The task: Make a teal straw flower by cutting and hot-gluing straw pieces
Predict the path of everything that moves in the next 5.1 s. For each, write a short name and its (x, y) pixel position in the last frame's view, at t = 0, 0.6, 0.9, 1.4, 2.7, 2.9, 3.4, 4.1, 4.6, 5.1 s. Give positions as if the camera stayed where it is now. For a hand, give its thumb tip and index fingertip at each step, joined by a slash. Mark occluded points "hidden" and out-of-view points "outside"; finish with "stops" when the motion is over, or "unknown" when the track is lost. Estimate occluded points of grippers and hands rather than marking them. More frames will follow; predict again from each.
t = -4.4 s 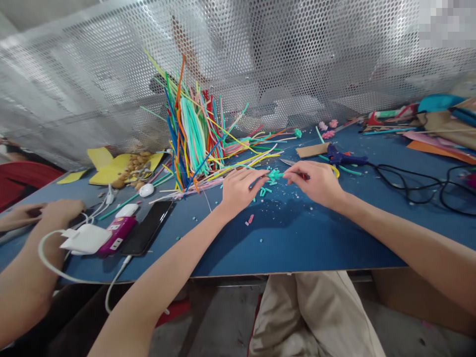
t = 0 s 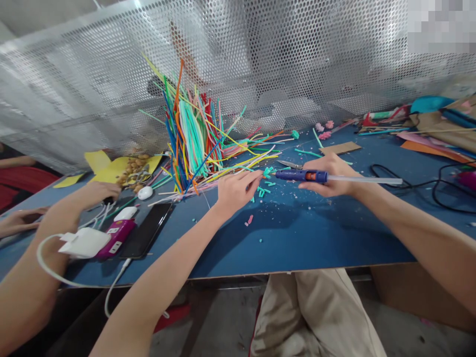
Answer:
blue hot glue gun: (306, 176) (307, 175) (307, 175) (306, 174) (340, 157) stops
right hand: (300, 188)/(311, 185) (301, 188)/(314, 184) (301, 188)/(314, 184) (299, 185)/(312, 183) (277, 182)/(277, 184) (290, 171)/(287, 173) (295, 165)/(292, 166) (287, 178)/(286, 180) (286, 178)/(287, 181) (284, 180)/(282, 179)

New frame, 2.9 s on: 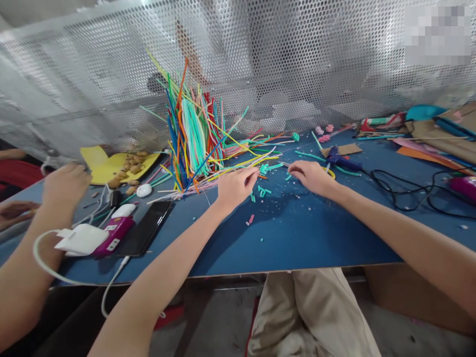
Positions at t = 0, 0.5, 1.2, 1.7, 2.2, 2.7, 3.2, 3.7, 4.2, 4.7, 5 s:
teal flower with stem: (264, 170) (268, 172) (276, 176) (277, 177) (276, 176) (275, 176) (275, 176) (274, 174) (275, 177) stops
left hand: (257, 174)/(258, 172) (260, 177)/(261, 174) (267, 181)/(268, 178) (268, 182)/(269, 179) (267, 183)/(269, 178) (266, 182)/(268, 178) (267, 182)/(268, 179) (264, 179)/(266, 174) (267, 183)/(268, 178) stops
right hand: (292, 172)/(288, 174) (297, 166)/(293, 167) (289, 179)/(288, 180) (288, 179)/(289, 181) (286, 181)/(284, 180) (287, 180)/(285, 178) (288, 177)/(285, 177) (291, 173)/(285, 168) (290, 175)/(285, 170) (285, 178)/(281, 177) (286, 177)/(285, 178)

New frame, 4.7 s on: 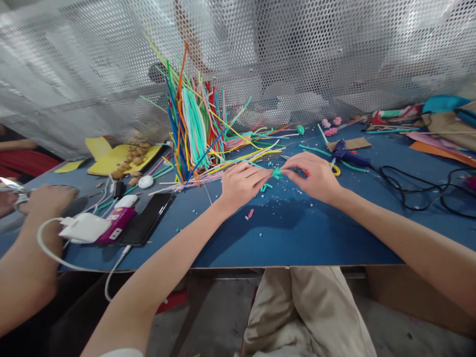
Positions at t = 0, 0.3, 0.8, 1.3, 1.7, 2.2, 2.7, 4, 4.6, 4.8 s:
teal flower with stem: (277, 173) (278, 172) (278, 173) (277, 173) (278, 174) (278, 174) (275, 171) (270, 163) stops
red and yellow handled scissors: (305, 168) (305, 168) (305, 168) (305, 168) (305, 168) (305, 168) (305, 168) (306, 168) (307, 136) (310, 134)
left hand: (267, 179)/(272, 173) (268, 179)/(272, 173) (268, 178)/(273, 173) (268, 178)/(273, 172) (269, 178)/(273, 173) (269, 179)/(274, 174) (267, 177)/(269, 173) (262, 169)/(261, 167) stops
right hand: (286, 172)/(282, 172) (287, 171)/(286, 172) (287, 173)/(287, 176) (288, 173)/(289, 177) (289, 171)/(290, 176) (288, 175)/(288, 177) (291, 172)/(287, 164) (318, 176)/(310, 158) (307, 155)/(315, 146) (306, 152)/(319, 140)

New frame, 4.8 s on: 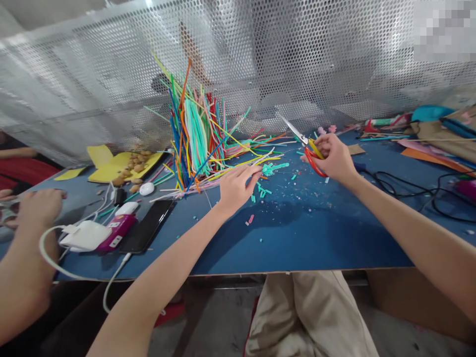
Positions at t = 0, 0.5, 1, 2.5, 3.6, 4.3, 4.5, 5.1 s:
teal flower with stem: (268, 171) (267, 173) (273, 181) (274, 189) (277, 179) stops
red and yellow handled scissors: (306, 142) (310, 160) (297, 174) (299, 180) (307, 164) (330, 162) stops
left hand: (259, 174)/(260, 171) (256, 176)/(260, 174) (260, 181)/(265, 180) (261, 186)/(265, 186) (268, 182)/(269, 179) (268, 184)/(272, 179) stops
right hand: (304, 159)/(315, 147) (301, 180)/(310, 167) (294, 198)/(307, 180) (299, 188)/(313, 180) (308, 169)/(316, 165) (287, 182)/(284, 178) stops

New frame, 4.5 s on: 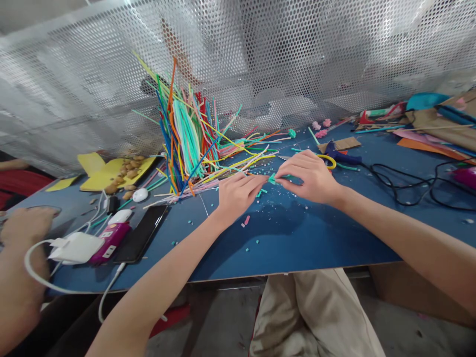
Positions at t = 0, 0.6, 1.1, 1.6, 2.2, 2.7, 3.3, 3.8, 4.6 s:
teal flower with stem: (272, 178) (272, 178) (271, 175) (270, 176) (270, 176) (270, 178) (270, 176) (262, 170) (261, 167)
left hand: (262, 185)/(266, 180) (263, 185)/(267, 179) (259, 182)/(264, 176) (262, 182)/(262, 177) (262, 182)/(261, 178) (264, 185)/(264, 179) (264, 183)/(262, 178) (255, 175)/(254, 175) (255, 174)/(254, 172)
right hand: (280, 180)/(278, 180) (279, 179)/(279, 179) (281, 180)/(279, 172) (281, 180)/(280, 176) (281, 182)/(275, 168) (281, 181)/(273, 165) (282, 175)/(276, 166) (300, 152)/(298, 154) (288, 172)/(285, 174)

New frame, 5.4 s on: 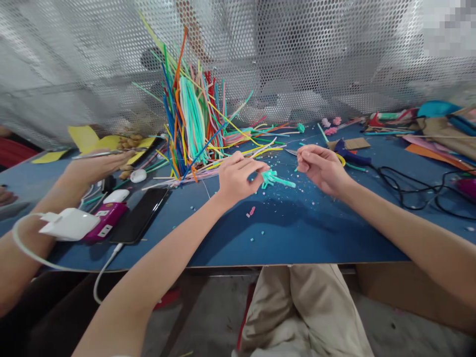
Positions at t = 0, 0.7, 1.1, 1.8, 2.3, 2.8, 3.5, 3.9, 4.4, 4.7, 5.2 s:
teal flower with stem: (269, 178) (261, 155) (263, 166) (265, 159) (265, 156) (266, 156) (267, 156) (271, 158) (282, 167) stops
short teal straw piece: hidden hidden hidden (260, 181) (260, 181) (277, 178) (283, 170) (287, 165) stops
left hand: (264, 170)/(265, 170) (259, 163)/(256, 156) (261, 164)/(259, 163) (259, 161)/(257, 157) (260, 161)/(258, 157) (260, 160)/(258, 158) (262, 161)/(259, 157) (264, 163)/(264, 161) (271, 172)/(272, 168) stops
right hand: (306, 152)/(302, 157) (290, 176)/(283, 168) (276, 199)/(264, 185) (273, 201)/(263, 186) (275, 193)/(266, 184) (285, 178)/(280, 176) (290, 173)/(285, 172) (294, 169)/(294, 168) (295, 171)/(292, 172) stops

